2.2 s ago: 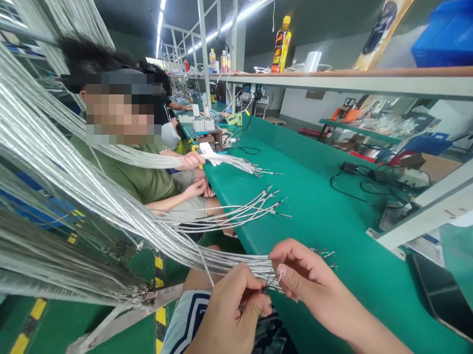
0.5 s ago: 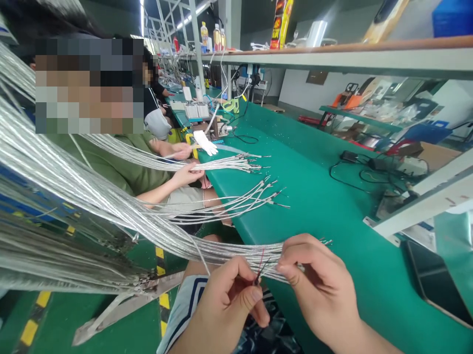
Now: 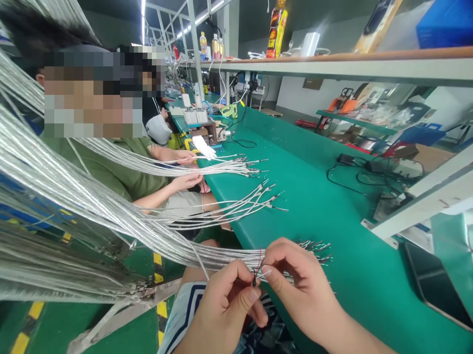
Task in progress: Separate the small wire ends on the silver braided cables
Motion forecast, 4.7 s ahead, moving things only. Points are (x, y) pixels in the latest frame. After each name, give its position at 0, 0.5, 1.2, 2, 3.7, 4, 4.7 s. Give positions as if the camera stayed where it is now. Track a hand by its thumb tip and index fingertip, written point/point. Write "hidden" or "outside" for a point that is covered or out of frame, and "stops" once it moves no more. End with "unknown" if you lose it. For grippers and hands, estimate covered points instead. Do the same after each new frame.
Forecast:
silver braided cable with small wire ends: (255, 278) (261, 282) (268, 290) (261, 280) hidden (248, 340) (233, 323)
left hand: (261, 284)/(251, 292) (266, 290)/(254, 297) (268, 296)/(258, 305) (263, 293)/(251, 298) unknown
right hand: (265, 264)/(265, 271) (271, 266)/(273, 278) (295, 258)/(294, 269) (269, 273)/(264, 287) unknown

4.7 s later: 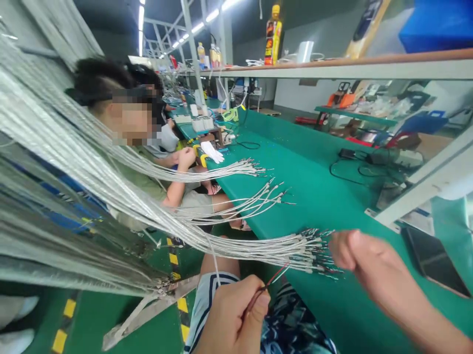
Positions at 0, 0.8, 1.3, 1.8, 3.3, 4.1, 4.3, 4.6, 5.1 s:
silver braided cable with small wire ends: (265, 288) (292, 284) (295, 283) (289, 280) hidden (269, 192) (272, 193) hidden hidden
left hand: (265, 296)/(258, 325) (291, 286)/(285, 315) unknown
right hand: (351, 233)/(352, 270) (296, 273)/(310, 296) (300, 272)/(315, 299) (302, 256)/(319, 280) (269, 277)/(266, 247) (277, 273)/(271, 247) (275, 272)/(271, 246) (305, 243)/(296, 236) (315, 243)/(311, 246)

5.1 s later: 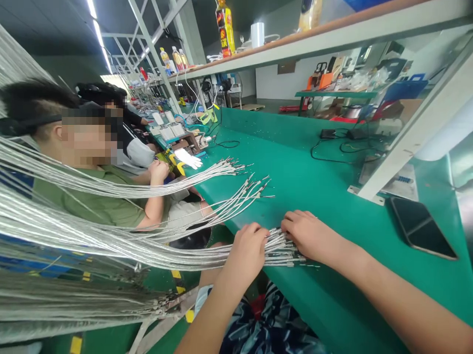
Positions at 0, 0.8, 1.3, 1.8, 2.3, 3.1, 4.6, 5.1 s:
silver braided cable with small wire ends: (271, 234) (262, 245) (265, 244) (265, 250) (262, 253) (269, 250) (261, 258) (259, 258)
left hand: (264, 239)/(270, 241) (263, 251)/(269, 270) (267, 254)/(269, 253) (268, 259)/(267, 266) (264, 257)/(265, 272) (267, 259)/(271, 275) (262, 268)/(262, 278) (261, 265)/(259, 276)
right hand: (292, 232)/(288, 236) (267, 232)/(266, 222) (265, 234)/(268, 250) (269, 241)/(272, 249) (266, 245)/(271, 252) (273, 247)/(279, 251) (264, 252)/(261, 261) (263, 251)/(261, 261)

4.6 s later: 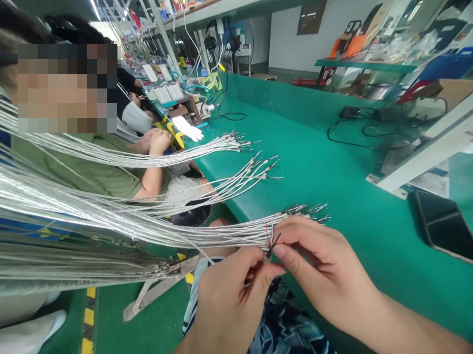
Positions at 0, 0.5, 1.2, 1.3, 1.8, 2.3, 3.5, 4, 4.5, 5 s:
silver braided cable with small wire ends: (269, 254) (266, 254) (274, 256) (275, 250) (274, 248) (269, 263) (283, 260) (265, 255) (265, 252) (270, 248)
left hand: (267, 263)/(267, 275) (268, 262)/(264, 273) (269, 266)/(269, 277) (270, 263)/(268, 271) (274, 254)/(276, 269) (266, 255)/(278, 267) unknown
right hand: (275, 248)/(271, 260) (273, 247)/(271, 260) (278, 247)/(288, 270) (282, 242)/(285, 260) (278, 233)/(282, 250) (264, 247)/(286, 276) (321, 197)/(334, 242) (277, 236)/(276, 246) (271, 248)/(272, 264) (272, 245)/(278, 259)

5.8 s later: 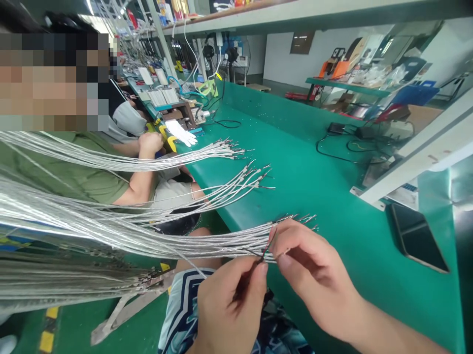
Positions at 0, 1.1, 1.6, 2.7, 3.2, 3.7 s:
silver braided cable with small wire ends: (263, 257) (276, 276) (277, 281) (271, 265) (266, 260) (279, 257)
left hand: (258, 267)/(267, 269) (267, 281)/(282, 279) (266, 287)/(279, 298) (265, 271)/(275, 270) (263, 268)/(269, 264) (272, 266)/(279, 258)
right hand: (277, 253)/(278, 264) (293, 281)/(306, 286) (313, 276)/(341, 283) (288, 247)/(287, 248) (294, 284)/(290, 285) (298, 260)/(283, 261)

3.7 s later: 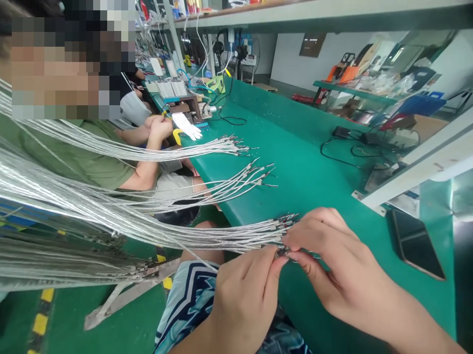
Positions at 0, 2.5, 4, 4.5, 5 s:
silver braided cable with small wire ends: (282, 252) (244, 267) (266, 267) (270, 274) (260, 287)
left hand: (275, 260)/(282, 253) (248, 268)/(253, 286) (262, 272)/(272, 268) unknown
right hand: (301, 256)/(288, 255) (322, 222)/(330, 215) (267, 255)/(271, 280) (271, 258)/(285, 287) (270, 254)/(282, 296)

